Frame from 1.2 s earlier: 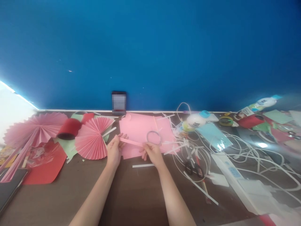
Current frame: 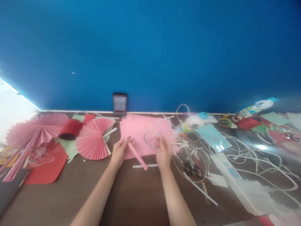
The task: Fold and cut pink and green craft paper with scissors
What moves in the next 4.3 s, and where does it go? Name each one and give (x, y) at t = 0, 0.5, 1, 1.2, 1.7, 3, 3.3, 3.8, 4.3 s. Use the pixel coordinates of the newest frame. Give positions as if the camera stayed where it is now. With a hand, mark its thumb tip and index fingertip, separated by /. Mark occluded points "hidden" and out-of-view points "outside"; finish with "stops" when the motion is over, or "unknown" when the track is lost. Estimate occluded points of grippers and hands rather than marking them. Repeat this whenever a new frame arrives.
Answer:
folded pink paper strip: (137, 155) (138, 155) (139, 156) (139, 156) (139, 155) (137, 157) (137, 156) (134, 150) (133, 148)
left hand: (127, 139)/(130, 137) (136, 145)/(133, 136) (137, 148)/(135, 138) (137, 147)/(134, 137) (135, 145)/(136, 138) (134, 144)/(136, 138) (135, 145)/(135, 139) (129, 141)/(127, 135) (127, 140)/(126, 136)
right hand: (161, 139)/(160, 134) (164, 138)/(161, 134) (154, 139)/(158, 134) (140, 152)/(143, 146) (139, 149)/(139, 150) (136, 151)/(139, 150) (136, 152)/(139, 150) (135, 152)/(134, 149) (137, 147)/(136, 148)

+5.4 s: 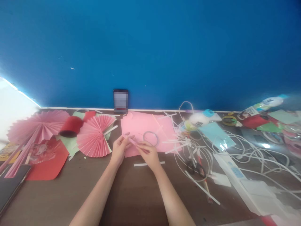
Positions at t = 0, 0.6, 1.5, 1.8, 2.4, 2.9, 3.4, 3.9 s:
left hand: (127, 136)/(129, 133) (133, 140)/(133, 135) (125, 135)/(128, 132) (127, 136)/(129, 133) (128, 137)/(130, 134) (131, 139)/(132, 136) stops
right hand: (137, 148)/(134, 145) (139, 146)/(140, 152) (139, 145)/(137, 147) stops

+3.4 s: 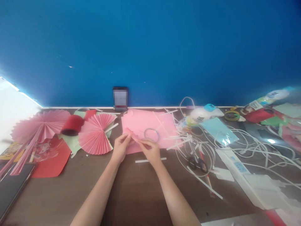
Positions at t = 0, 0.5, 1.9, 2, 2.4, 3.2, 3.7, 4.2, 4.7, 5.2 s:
right hand: (139, 143)/(138, 142) (140, 143)/(138, 143) (141, 143)/(139, 144) (141, 143)/(139, 143) (140, 143)/(139, 144) (142, 143)/(139, 141) (141, 145)/(136, 142) (140, 144)/(137, 142) (147, 143)/(147, 142) (153, 137)/(153, 137)

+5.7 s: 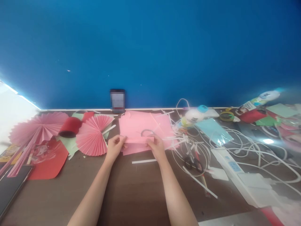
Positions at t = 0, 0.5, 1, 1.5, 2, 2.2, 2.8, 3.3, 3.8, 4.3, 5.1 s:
folded pink paper strip: (135, 140) (133, 139) (136, 145) (135, 146) (133, 144) (133, 144) (135, 142) (135, 146) (137, 150) (138, 155) (127, 143)
left hand: (126, 137)/(125, 142) (129, 138)/(125, 133) (131, 140)/(127, 135) (133, 142)/(132, 135) (133, 142)/(134, 135) (132, 143)/(133, 135) (134, 142)/(135, 135) (132, 141)/(132, 135) (135, 143)/(138, 141) (135, 144)/(136, 146) (122, 135)/(123, 139)
right hand: (146, 138)/(147, 138) (142, 141)/(142, 140) (137, 144)/(137, 143) (134, 147)/(137, 144) (134, 148)/(135, 145) (133, 148)/(135, 145) (135, 144)/(136, 139) (135, 144)/(135, 143) (136, 144)/(136, 147) (135, 147)/(140, 151) (133, 149)/(133, 148)

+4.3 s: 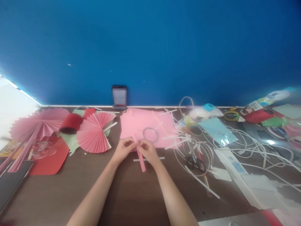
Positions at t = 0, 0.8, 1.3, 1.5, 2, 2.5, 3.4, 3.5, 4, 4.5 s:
folded pink paper strip: (140, 153) (128, 141) (130, 138) (130, 139) (131, 136) (131, 141) (130, 141) (130, 140) (129, 140) (133, 147)
thin roll of white tape: (150, 135) (150, 135) (150, 135) (150, 135) (150, 135) (150, 135) (149, 134) (152, 131) (139, 138) (145, 141)
left hand: (137, 142)/(138, 144) (124, 133)/(124, 137) (118, 130)/(120, 129) (116, 130)/(119, 129) (127, 134)/(128, 130) (134, 141)/(127, 127) (133, 141)/(136, 137) (133, 141)/(136, 136) (131, 138)/(133, 134) (135, 143)/(140, 140)
right hand: (137, 145)/(142, 149) (134, 147)/(135, 146) (138, 142)/(138, 139) (139, 141)/(138, 145) (141, 140)/(141, 146) (162, 135)/(158, 133) (150, 141)/(150, 141) (154, 137)/(153, 137) (150, 141)/(148, 135) (153, 139)/(153, 135)

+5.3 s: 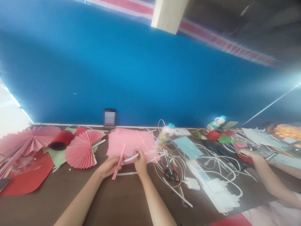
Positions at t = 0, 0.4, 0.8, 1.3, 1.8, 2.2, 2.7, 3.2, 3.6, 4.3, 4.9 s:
folded pink paper strip: (119, 161) (120, 164) (120, 162) (121, 163) (120, 155) (125, 158) (124, 161) (127, 160) (128, 161) (131, 160) (125, 156)
thin roll of white tape: (131, 158) (134, 156) (131, 155) (131, 155) (133, 163) (129, 166) (129, 165) (127, 169) (128, 169) (129, 171) (125, 165)
left hand: (123, 159)/(125, 158) (124, 162)/(126, 163) (124, 158)/(128, 159) (125, 159)/(124, 166) (121, 152)/(124, 152) (126, 157)/(129, 157) (126, 158)/(128, 153) (129, 161)/(130, 157) (129, 162)/(131, 159) (130, 164)/(132, 161) (125, 157)/(126, 155)
right hand: (135, 152)/(134, 151) (136, 153)/(135, 150) (131, 158)/(128, 151) (131, 155)/(128, 154) (138, 150)/(138, 151) (133, 153)/(134, 153) (132, 153)/(132, 151) (133, 153)/(136, 152) (134, 153)/(137, 152) (135, 153)/(136, 151) (129, 155)/(132, 150)

